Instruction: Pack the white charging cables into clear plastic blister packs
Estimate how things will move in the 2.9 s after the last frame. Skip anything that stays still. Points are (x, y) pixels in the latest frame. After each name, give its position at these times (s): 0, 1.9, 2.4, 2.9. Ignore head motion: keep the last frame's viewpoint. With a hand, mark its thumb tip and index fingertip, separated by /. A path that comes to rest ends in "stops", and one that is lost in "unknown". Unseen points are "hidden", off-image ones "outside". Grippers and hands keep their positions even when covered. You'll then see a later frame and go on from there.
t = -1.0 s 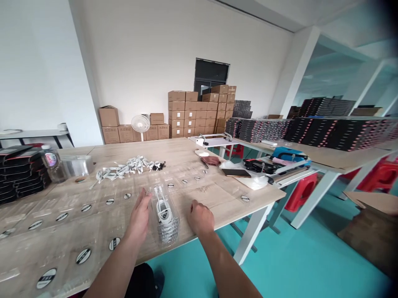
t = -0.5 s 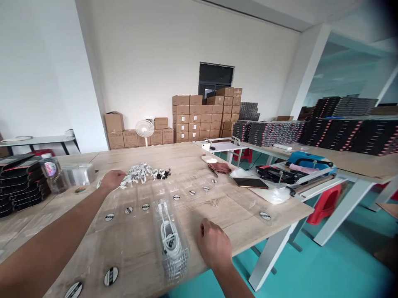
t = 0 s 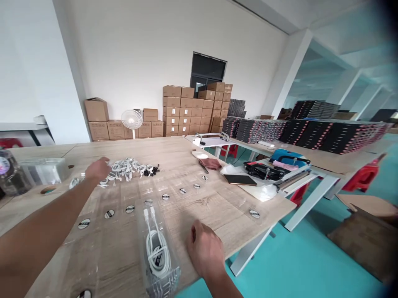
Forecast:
right hand: (195, 231)/(192, 235) outside outside outside

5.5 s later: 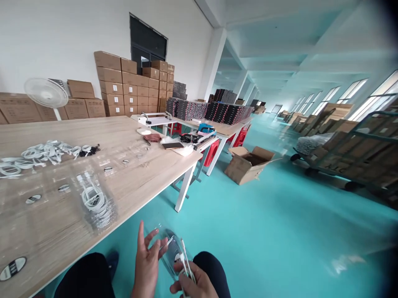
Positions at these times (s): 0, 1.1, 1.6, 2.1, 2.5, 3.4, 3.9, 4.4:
coiled white charging cable: (185, 269) (168, 286) (161, 286) (155, 268) (156, 265) (160, 288) (157, 276) (157, 278)
clear plastic blister pack: (171, 252) (160, 265) (156, 265) (150, 254) (150, 255) (154, 267) (153, 267) (151, 269)
left hand: (158, 234)/(146, 223) (157, 260)/(152, 248) (159, 252)/(157, 264) (157, 247)/(151, 257) (152, 242)/(149, 250) (157, 248)/(154, 246) (153, 239)/(150, 248) (149, 241)/(147, 246)
right hand: (176, 268)/(172, 269) (163, 268)/(166, 287) (157, 268)/(158, 285) (160, 268)/(156, 275) (158, 260)/(158, 269) (164, 262)/(165, 279) (163, 279)/(157, 266) (166, 276)/(163, 269)

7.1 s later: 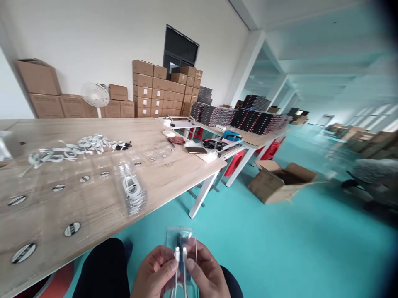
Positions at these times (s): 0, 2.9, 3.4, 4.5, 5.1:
stack of blister-packed cables: (132, 190) (173, 179) (199, 164) (196, 162) (202, 155)
right hand: (190, 258)/(187, 243) (187, 170)/(177, 169) (209, 154)/(202, 154) (209, 148)/(204, 149) (210, 145)/(206, 147)

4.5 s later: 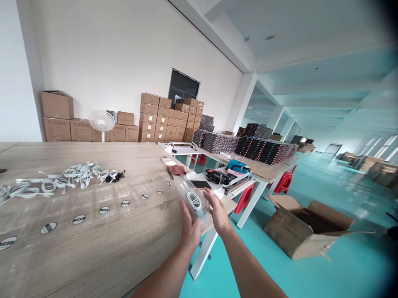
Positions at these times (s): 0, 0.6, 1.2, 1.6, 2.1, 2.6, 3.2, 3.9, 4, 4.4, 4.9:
stack of blister-packed cables: (195, 204) (201, 195) (201, 200) (202, 199) (203, 198) (203, 197) (202, 196) (201, 197) (201, 197) (203, 197) (201, 205)
left hand: (197, 216)/(181, 198) (204, 215)/(192, 194) (204, 219)/(188, 196) (205, 221)/(191, 194) (201, 217)/(183, 196) (199, 213)/(191, 193) (200, 214)/(192, 193) (198, 210)/(187, 193) (198, 210)/(187, 192) (197, 211)/(188, 192) (188, 203)/(178, 192)
right hand: (210, 190)/(204, 188) (211, 184)/(206, 184) (216, 187)/(210, 186) (215, 191)/(217, 186) (219, 199)/(222, 193) (203, 208)/(214, 188) (205, 199)/(212, 186) (202, 206)/(212, 187) (201, 207)/(211, 187) (205, 204)/(206, 190) (206, 195)/(212, 183)

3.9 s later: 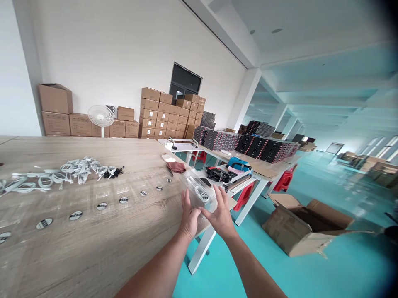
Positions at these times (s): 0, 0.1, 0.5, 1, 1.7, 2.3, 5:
stack of blister-packed cables: (201, 195) (201, 194) (202, 195) (200, 204) stops
small stack of blister-packed cables: hidden hidden hidden (203, 179) (190, 208) stops
left hand: (197, 208)/(187, 190) (197, 208)/(186, 190) (196, 209)/(188, 190) (187, 200)/(178, 189) (183, 208)/(174, 194) unknown
right hand: (201, 204)/(213, 185) (201, 205)/(211, 185) (205, 202)/(206, 188) (206, 193)/(212, 181) (192, 217)/(196, 201) (166, 221)/(160, 224) outside

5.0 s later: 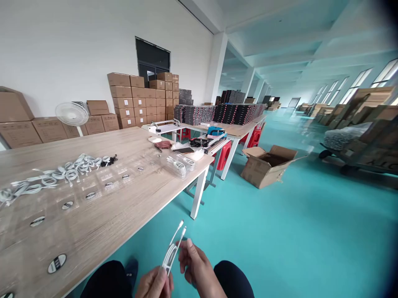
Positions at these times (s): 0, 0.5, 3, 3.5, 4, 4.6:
coiled white charging cable: hidden (182, 268) hidden hidden (205, 261) (186, 278)
right hand: (183, 239)/(177, 250) (182, 256)/(190, 266) unknown

